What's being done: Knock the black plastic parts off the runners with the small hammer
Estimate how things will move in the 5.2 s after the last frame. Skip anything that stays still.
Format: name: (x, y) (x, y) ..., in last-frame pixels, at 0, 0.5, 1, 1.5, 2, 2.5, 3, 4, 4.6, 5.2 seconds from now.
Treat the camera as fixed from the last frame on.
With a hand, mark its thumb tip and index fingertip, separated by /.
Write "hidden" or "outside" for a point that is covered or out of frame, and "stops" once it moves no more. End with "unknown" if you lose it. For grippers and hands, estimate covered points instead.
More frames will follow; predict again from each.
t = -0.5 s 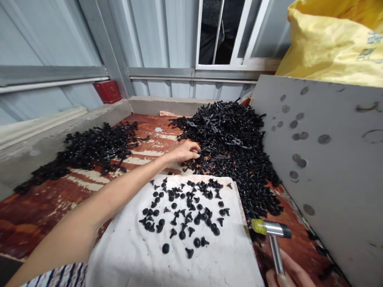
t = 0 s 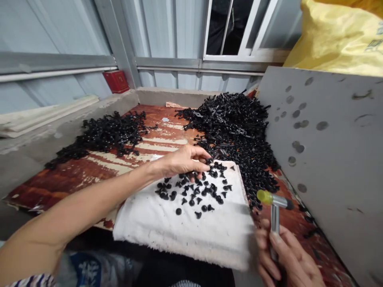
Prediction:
small hammer with yellow and black tips: (275, 226) (245, 202) (276, 217) (238, 219) (198, 230) (211, 235) (209, 236) (203, 229) (192, 225) (212, 220)
black plastic frame with curved arms: hidden (215, 192) (223, 194) (217, 220) (171, 248) (165, 221) (166, 221) (167, 221) (168, 219) (188, 239)
black plastic frame with curved arms: hidden (226, 196) (248, 193) (235, 203) (222, 213) stops
left hand: (210, 169)/(210, 165) (206, 191)/(222, 188) (205, 177)/(221, 168) (208, 226)/(205, 233) (169, 236)/(165, 250) (169, 212)/(165, 222) (169, 211)/(164, 222) (168, 212)/(162, 224) (168, 212)/(162, 224) (187, 229)/(180, 211)
right hand: (265, 223)/(257, 219) (230, 203)/(239, 200) (257, 208)/(267, 207) (221, 223)/(227, 222) (184, 235)/(186, 229) (197, 238)/(201, 231) (195, 240)/(200, 232) (208, 245)/(193, 211) (208, 246)/(192, 215) (200, 224)/(204, 226)

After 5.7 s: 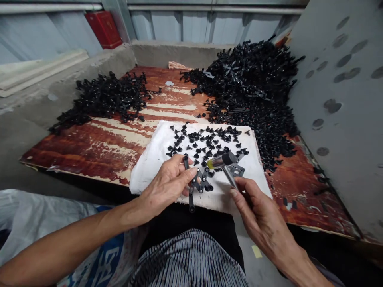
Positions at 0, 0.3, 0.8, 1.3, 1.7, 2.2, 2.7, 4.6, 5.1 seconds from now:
small hammer with yellow and black tips: (232, 181) (237, 192) (250, 207) (233, 187) (236, 186) (238, 187) (239, 187) (239, 183) (231, 180)
black plastic frame with curved arms: (197, 180) (194, 179) (198, 179) (190, 185) (192, 184) (197, 172) stops
left hand: (204, 168)/(195, 168) (205, 164)/(195, 160) (201, 169)/(198, 165) (196, 168)/(188, 175) (202, 173)/(193, 176) (198, 165)/(195, 166) (197, 164)/(196, 165) (200, 166)/(197, 166) (200, 166)/(197, 165)
right hand: (233, 189)/(229, 185) (240, 199)/(234, 195) (251, 216)/(245, 206) (235, 196)/(230, 190) (240, 194)/(233, 188) (241, 195)/(235, 190) (242, 195)/(237, 191) (252, 208)/(238, 176) (245, 199)/(232, 169)

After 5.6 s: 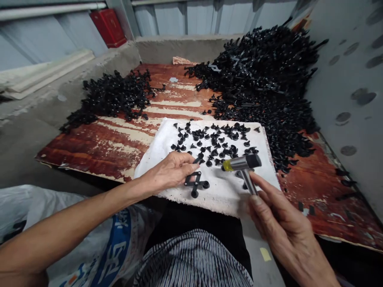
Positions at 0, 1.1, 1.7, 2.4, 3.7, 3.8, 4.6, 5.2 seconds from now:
small hammer with yellow and black tips: (250, 187) (247, 190) (247, 182) hidden (265, 188) (261, 186) (278, 181) (286, 195)
black plastic frame with curved arms: (193, 178) (199, 180) (201, 179) (199, 179) (216, 198) (217, 194) (215, 176) (217, 178)
left hand: (198, 165)/(192, 172) (204, 168)/(198, 180) (203, 168)/(195, 178) (203, 169)/(192, 175) (220, 181)/(213, 186) (223, 187)/(216, 199) (229, 176)/(219, 182) (229, 175)/(220, 181)

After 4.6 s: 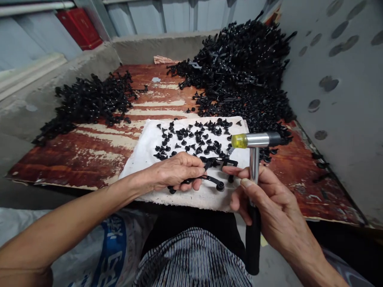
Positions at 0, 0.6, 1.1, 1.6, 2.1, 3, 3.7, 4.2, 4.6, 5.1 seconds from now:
small hammer with yellow and black tips: (254, 173) (263, 186) (267, 182) (239, 167) (255, 164) (257, 163) (256, 162) (256, 162) (253, 168) (230, 167)
left hand: (211, 173)/(202, 180) (211, 172)/(203, 179) (211, 172)/(200, 179) (213, 173)/(197, 180) (214, 173)/(199, 178) (212, 171)/(197, 180) (207, 173)/(195, 181) stops
right hand: (241, 175)/(232, 173) (250, 187)/(246, 191) (253, 184)/(244, 183) (238, 175)/(245, 177) (248, 171)/(253, 176) (248, 170)/(255, 176) (247, 170)/(256, 177) (248, 166)/(251, 174) (256, 183)/(241, 151) (251, 186)/(229, 156)

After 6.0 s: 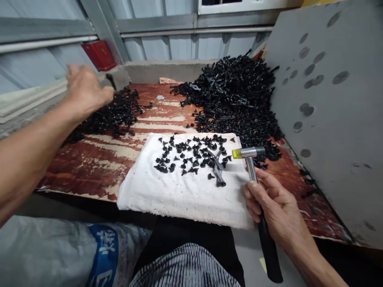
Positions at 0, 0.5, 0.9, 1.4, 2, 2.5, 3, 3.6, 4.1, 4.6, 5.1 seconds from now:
small hammer with yellow and black tips: (253, 178) (254, 178) (266, 180) (239, 181) (235, 185) (228, 188) (235, 187) (235, 187) (235, 182) (223, 179) (241, 181)
black plastic frame with curved arms: (217, 165) (221, 170) (232, 140) (212, 200) (185, 192) (187, 190) (192, 184) (192, 183) (191, 181) (190, 183) (188, 181)
left hand: (122, 92)/(117, 87) (217, 168)/(221, 171) (218, 146)/(223, 152) (214, 209)/(216, 211) (190, 192)/(186, 200) (192, 187)/(188, 196) (197, 180)/(195, 188) (196, 180)/(194, 188) (196, 181)/(193, 187) (196, 183)/(192, 188) (196, 179)/(197, 179)
right hand: (248, 178)/(246, 173) (247, 179)/(246, 181) (253, 179)/(251, 185) (223, 185)/(231, 192) (235, 194)/(229, 179) (229, 194)/(222, 179) (234, 191)/(229, 179) (235, 192)/(229, 179) (241, 195)/(225, 168) (240, 205)/(220, 177) (241, 191)/(235, 170)

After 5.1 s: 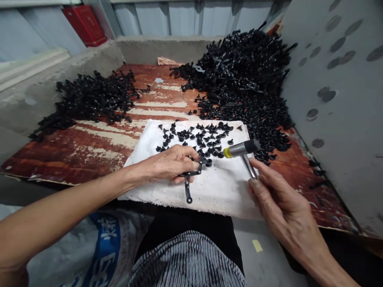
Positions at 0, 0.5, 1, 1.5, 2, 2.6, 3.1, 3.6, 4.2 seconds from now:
small hammer with yellow and black tips: (251, 171) (251, 172) (251, 172) (251, 172) (251, 171) (251, 172) (253, 173) (254, 173) (242, 173)
black plastic frame with curved arms: (193, 171) (197, 177) (185, 181) (188, 179) (188, 178) (188, 178) (189, 177) (188, 176) (187, 173)
left hand: (201, 169)/(202, 169) (203, 176)/(205, 162) (194, 179)/(188, 183) (194, 175)/(188, 183) (198, 174)/(189, 182) (199, 175)/(188, 181) (202, 173)/(189, 181) (199, 175)/(187, 181) (191, 174)/(182, 178)
right hand: (251, 182)/(245, 160) (251, 180)/(245, 162) (251, 180)/(246, 162) (251, 181)/(246, 162) (252, 181)/(247, 163) (252, 185)/(247, 161) (252, 185)/(249, 159) (255, 187)/(254, 159) (246, 186)/(239, 159)

